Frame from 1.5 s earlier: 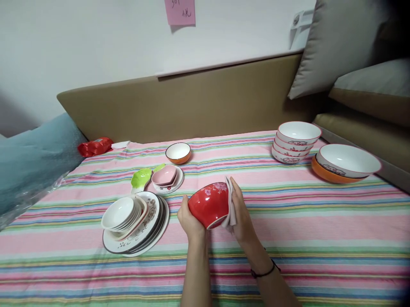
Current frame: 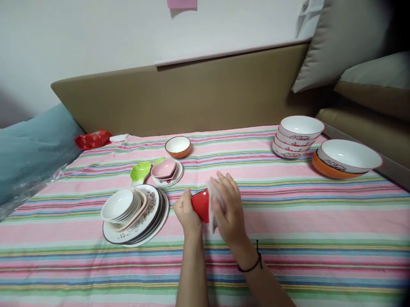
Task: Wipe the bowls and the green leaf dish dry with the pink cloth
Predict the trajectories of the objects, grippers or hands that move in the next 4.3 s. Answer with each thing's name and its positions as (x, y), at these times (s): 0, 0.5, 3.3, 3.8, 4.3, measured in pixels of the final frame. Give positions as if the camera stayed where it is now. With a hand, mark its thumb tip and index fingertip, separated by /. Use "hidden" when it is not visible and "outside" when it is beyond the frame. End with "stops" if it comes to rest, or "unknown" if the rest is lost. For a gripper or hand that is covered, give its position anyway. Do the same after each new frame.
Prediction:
red floral bowl: (202, 206) (221, 198) (218, 206) stops
pink cloth: (212, 206) (231, 221) (232, 203) (232, 205) (231, 207)
left hand: (188, 187)/(191, 205) (189, 183)/(199, 189) (197, 185)/(198, 205) unknown
right hand: (218, 197)/(212, 179) (245, 185)/(227, 184) (231, 188)/(223, 178) unknown

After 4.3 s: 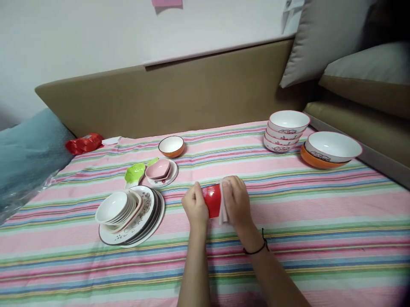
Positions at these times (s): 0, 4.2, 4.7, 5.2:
red floral bowl: (213, 200) (233, 182) (233, 183) (228, 185)
pink cloth: (224, 203) hidden (232, 212) hidden
left hand: (201, 182)/(201, 201) (210, 181)/(215, 174) (212, 181)/(216, 175) (201, 178)/(209, 175)

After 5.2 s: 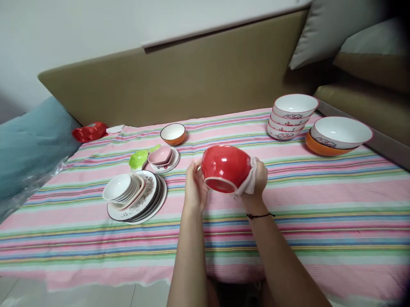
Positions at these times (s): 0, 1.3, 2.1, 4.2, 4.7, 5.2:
red floral bowl: (225, 169) (224, 182) (214, 179) (195, 175) (198, 174) (198, 173)
pink cloth: hidden (252, 187) (229, 192) (199, 194) (201, 195) (209, 187)
left hand: (198, 161)/(207, 159) (198, 171)/(210, 169) (199, 174)/(212, 166) unknown

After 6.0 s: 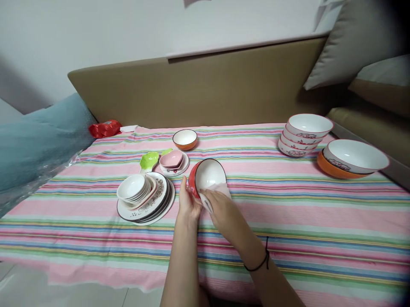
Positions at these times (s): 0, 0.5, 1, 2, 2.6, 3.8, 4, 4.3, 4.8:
red floral bowl: (208, 180) (204, 181) (206, 177) (199, 189) (199, 183) (222, 168) (219, 171) (225, 169) (243, 162)
pink cloth: (213, 196) (219, 200) (211, 201) (219, 197) (205, 206) (240, 181) (229, 194) (232, 192) (251, 176)
right hand: (208, 203)/(198, 193) (210, 185)/(203, 178) (201, 196)/(194, 183) (212, 177)/(210, 178) (192, 215)/(191, 210) (226, 166)/(222, 172) (215, 191)/(211, 190) (216, 195)/(211, 182) (237, 170)/(238, 180)

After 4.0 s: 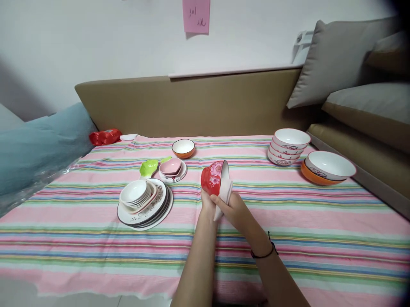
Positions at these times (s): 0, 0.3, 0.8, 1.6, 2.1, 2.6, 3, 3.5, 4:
red floral bowl: (215, 177) (220, 175) (236, 169) (202, 181) (212, 177) (223, 172) (234, 168) (208, 183) (205, 184)
pink cloth: (224, 197) (226, 196) (243, 181) (205, 200) (219, 193) (225, 187) (238, 182) (214, 201) (211, 199)
left hand: (208, 177)/(219, 178) (201, 177)/(221, 177) (193, 173)/(218, 175) unknown
right hand: (211, 194)/(208, 194) (212, 198)/(208, 187) (230, 176)/(232, 185) (194, 204)/(190, 192) (202, 198)/(202, 179) (208, 193)/(213, 174) (224, 181)/(225, 191) (206, 195)/(198, 189) (196, 203)/(195, 183)

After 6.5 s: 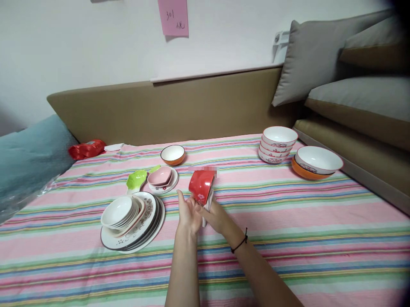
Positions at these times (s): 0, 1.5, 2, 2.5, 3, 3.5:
red floral bowl: (202, 185) (216, 175) (199, 197) (210, 189) (209, 187) (215, 182)
pink cloth: (209, 203) (224, 185) (216, 209) (218, 205) (204, 204) (212, 199)
left hand: (181, 190)/(201, 184) (180, 183)/(198, 181) (181, 190)/(192, 186) (185, 188)/(202, 188) (191, 187)/(204, 190) (192, 185)/(204, 198)
right hand: (195, 205)/(191, 193) (213, 184)/(211, 184) (202, 205)/(197, 198) (202, 201)/(199, 195) (206, 213)/(193, 195) (193, 216)/(196, 192)

